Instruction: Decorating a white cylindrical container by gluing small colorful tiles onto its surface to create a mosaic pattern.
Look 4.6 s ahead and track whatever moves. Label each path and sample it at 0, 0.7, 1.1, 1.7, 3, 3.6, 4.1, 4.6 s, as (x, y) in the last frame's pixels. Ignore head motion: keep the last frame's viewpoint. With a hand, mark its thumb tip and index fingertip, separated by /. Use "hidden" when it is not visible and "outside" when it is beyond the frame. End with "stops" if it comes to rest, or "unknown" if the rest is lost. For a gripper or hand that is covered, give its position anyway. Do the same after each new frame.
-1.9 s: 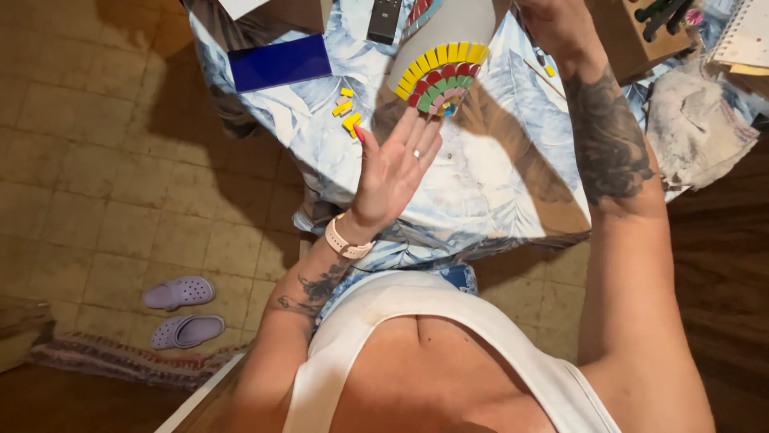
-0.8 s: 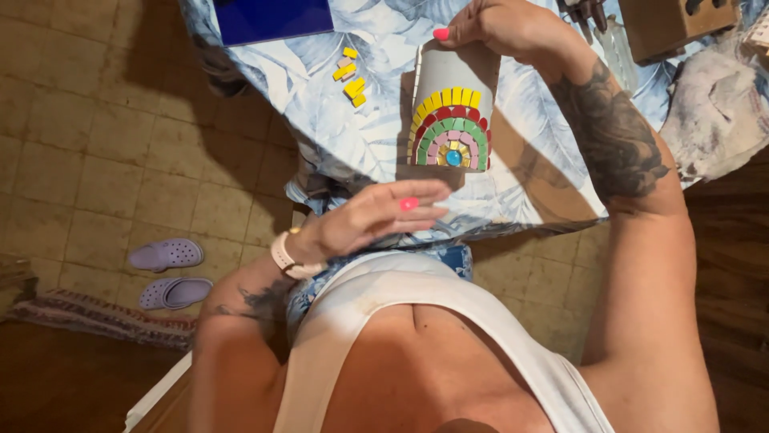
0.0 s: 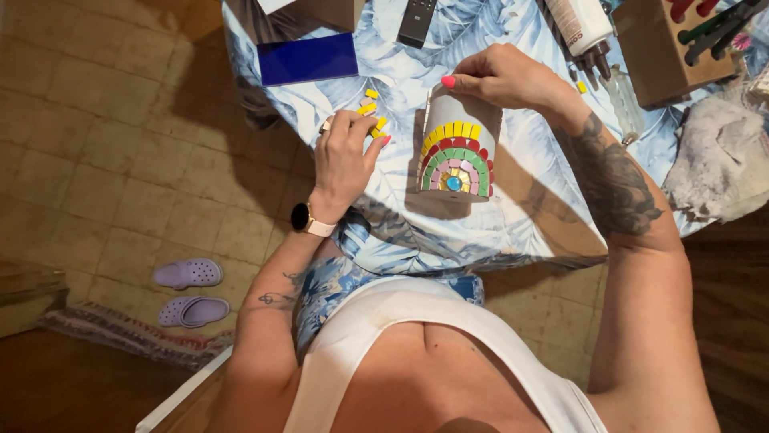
white cylindrical mosaic container: (460, 142) (439, 135) (430, 137) (431, 147) (430, 126) (432, 127) (447, 129) (449, 116)
small yellow tile: hidden hidden (372, 126) (411, 126) (475, 104) (442, 124) (465, 127) (463, 126)
left hand: (383, 140)/(374, 124) (386, 138)/(383, 131) (395, 109)/(389, 107) (426, 110)/(429, 87) (416, 159)/(402, 119) (444, 197)/(407, 107) (456, 192)/(430, 111) (447, 169)/(432, 108)
right hand: (445, 81)/(459, 97) (452, 59)/(472, 81) (449, 74)/(465, 92) (424, 114)/(421, 98) (481, 103)/(483, 94) (445, 118)/(440, 112) (468, 127)/(468, 115) (468, 121)/(470, 116)

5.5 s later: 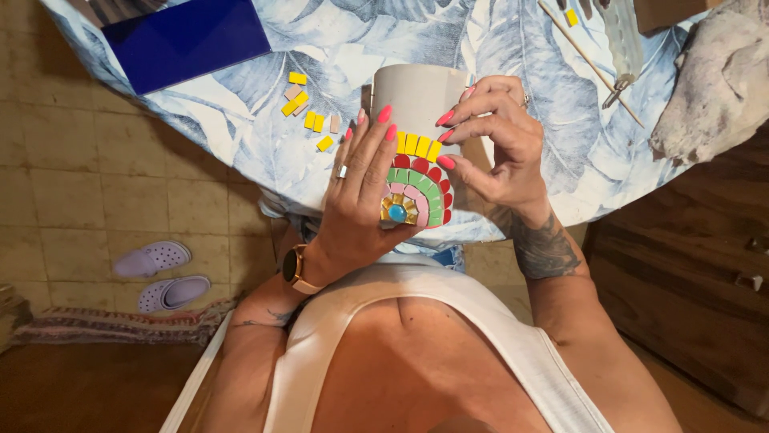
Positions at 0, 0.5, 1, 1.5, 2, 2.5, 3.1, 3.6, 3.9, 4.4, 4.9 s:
white cylindrical mosaic container: (416, 142) (417, 143) (421, 154) (420, 166) (418, 178) (414, 178) stops
white glue bottle with dark nozzle: hidden hidden hidden hidden outside (689, 130) (651, 218) (636, 190) (629, 172) (627, 182) (640, 176)
small yellow tile: (434, 150) (438, 159) (490, 138) (495, 158) stops
left hand: (430, 224)/(393, 134) (436, 218)/(392, 136) (441, 229)/(384, 146) (438, 243)/(382, 146) (433, 247)/(376, 163) (437, 249)/(378, 169) (434, 244)/(382, 169) (431, 242)/(380, 171) (429, 242)/(380, 173) (430, 239)/(379, 170) (434, 249)/(379, 171)
right hand: (442, 149)/(448, 136) (449, 164)/(455, 151) (501, 141)/(510, 144) outside outside (689, 148)/(715, 58) (528, 196)/(637, 157) (515, 180)/(618, 145) (518, 165)/(625, 133) (514, 171)/(629, 140) (520, 162)/(651, 125)

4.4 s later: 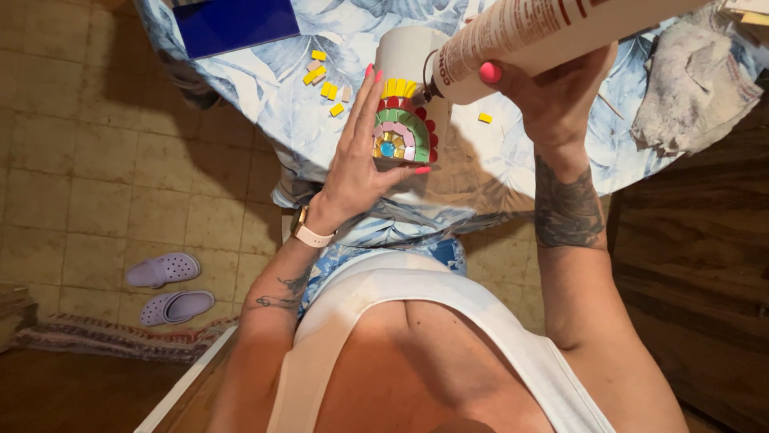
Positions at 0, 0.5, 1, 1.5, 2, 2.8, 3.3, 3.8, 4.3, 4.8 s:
white glue bottle with dark nozzle: (570, 32) (581, 32) (590, 43) (599, 45) (601, 55) (603, 65) (605, 71) (564, 52) (554, 31) (554, 31)
small yellow tile: (484, 118) (484, 118) (484, 118) (484, 118) (484, 118) (484, 118) (484, 118) (484, 118) (475, 107) (463, 94)
right hand: (489, 65)/(571, 9) (494, 60)/outside (502, 76)/(604, 21) (511, 79)/(607, 26) (514, 84)/(615, 41) (528, 96)/(612, 63) (536, 99)/(616, 65) (546, 38)/(558, 15) (487, 124)/(487, 107) (498, 88)/(495, 77)

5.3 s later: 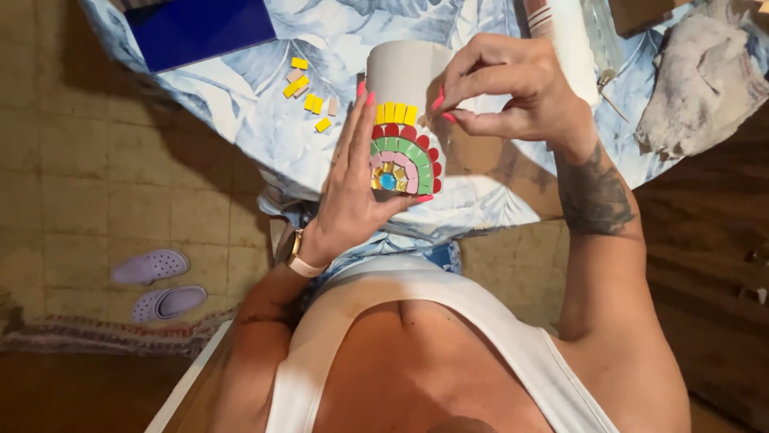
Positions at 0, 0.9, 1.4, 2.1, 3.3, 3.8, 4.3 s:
small yellow tile: (440, 111) (420, 114) stops
right hand: (449, 114)/(438, 99) (438, 107)/(429, 97) (426, 119)/(425, 102) (424, 119)/(425, 103) (432, 119)/(427, 112) stops

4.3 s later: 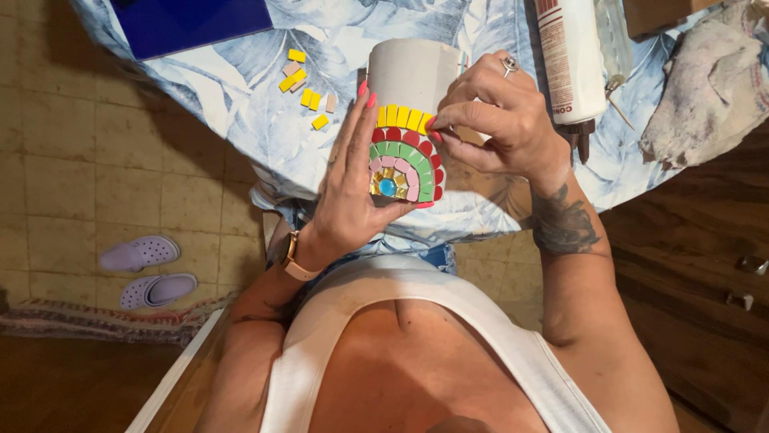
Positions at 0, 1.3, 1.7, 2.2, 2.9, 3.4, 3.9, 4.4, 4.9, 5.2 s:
white cylindrical mosaic container: (408, 119) (408, 119) (407, 120) (407, 128) (410, 126) (405, 127) (417, 137) (408, 135) (394, 167) (398, 175)
small yellow tile: (425, 123) (425, 125) (424, 125) (428, 125) (433, 119) (423, 124) (433, 132) (422, 133) (414, 166) (415, 166)
small yellow tile: (297, 55) (297, 55) (297, 55) (297, 55) (393, 36) (489, 16) (481, 30) (460, 45) (452, 78) (457, 99)
left hand: (423, 202)/(371, 104) (429, 201)/(371, 104) (429, 201)/(371, 106) (431, 206)/(365, 112) (431, 199)/(381, 106) (428, 205)/(374, 112) (419, 211)/(393, 117) (412, 212)/(377, 118) (370, 193)/(328, 86) (384, 173)/(367, 88)
right hand: (435, 129)/(435, 121) (431, 129)/(437, 110) (432, 129)/(434, 109) (375, 61)/(362, 53) (326, 39)/(314, 34) (482, 26)/(490, 9) (477, 33)/(479, 15) (453, 54)/(459, 29) (447, 85)/(451, 69) (456, 102)/(456, 83)

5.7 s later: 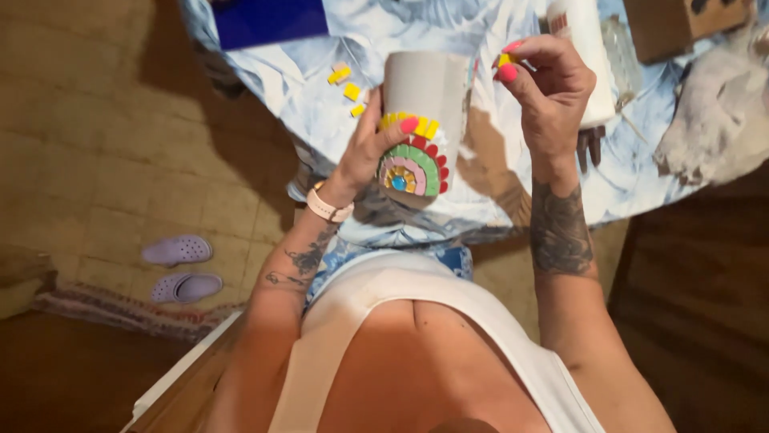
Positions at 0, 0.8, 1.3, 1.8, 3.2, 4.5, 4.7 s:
small yellow tile: (505, 60) (443, 134) (444, 132) (439, 127) (436, 121) stops
right hand: (500, 65)/(508, 56) (445, 134)/(451, 126) (448, 137)/(458, 133) (447, 134)/(451, 131) (436, 192)/(436, 124) (424, 193)/(435, 125) (421, 193)/(433, 125)

